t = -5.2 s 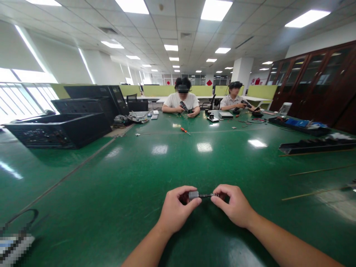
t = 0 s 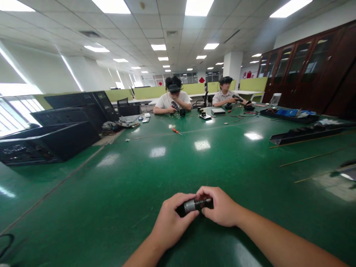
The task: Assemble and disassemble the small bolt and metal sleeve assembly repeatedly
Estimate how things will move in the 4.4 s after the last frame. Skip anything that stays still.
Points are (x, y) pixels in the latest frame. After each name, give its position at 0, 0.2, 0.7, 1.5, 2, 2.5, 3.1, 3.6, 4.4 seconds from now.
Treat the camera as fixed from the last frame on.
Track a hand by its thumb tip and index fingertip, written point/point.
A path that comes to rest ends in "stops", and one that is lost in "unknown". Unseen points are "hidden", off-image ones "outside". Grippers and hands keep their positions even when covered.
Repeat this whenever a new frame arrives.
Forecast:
right hand: (205, 211)/(198, 205) (203, 209)/(195, 203) (201, 207)/(195, 205) (198, 203)/(197, 205) (200, 204)/(198, 204) (200, 203)/(198, 203) (200, 204)/(198, 205) (200, 206)/(198, 205) (200, 206)/(198, 205)

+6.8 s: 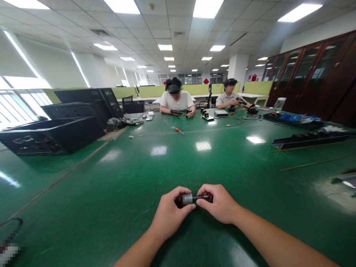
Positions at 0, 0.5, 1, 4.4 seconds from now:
right hand: (198, 203)/(198, 201) (199, 201)/(199, 201) (200, 200)/(200, 199) (199, 217)/(191, 215)

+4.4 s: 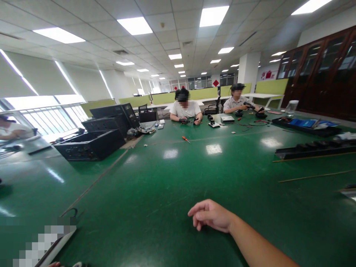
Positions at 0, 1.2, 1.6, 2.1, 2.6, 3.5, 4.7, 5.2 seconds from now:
bolt with metal sleeve: hidden (130, 221) (188, 200) (190, 203) stops
right hand: (195, 218)/(190, 216) (193, 217)/(190, 213) (198, 213)/(192, 194) (194, 211)/(192, 198) (193, 207)/(192, 208) (194, 207)/(193, 207) (196, 206)/(195, 205) (197, 206)/(195, 205)

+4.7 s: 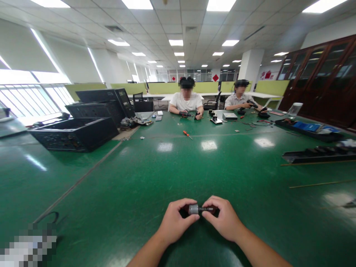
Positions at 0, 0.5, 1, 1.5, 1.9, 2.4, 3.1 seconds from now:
right hand: (205, 213)/(203, 212) (205, 213)/(203, 211) (206, 212)/(204, 211) (207, 211)/(205, 209) (207, 210)/(205, 209) (208, 209)/(206, 208) (209, 207)/(207, 206)

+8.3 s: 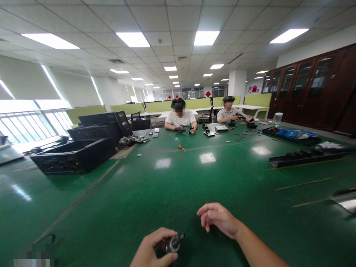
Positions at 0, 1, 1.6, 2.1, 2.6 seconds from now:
right hand: (206, 214)/(199, 215) (197, 235)/(192, 225) (197, 231)/(193, 227) stops

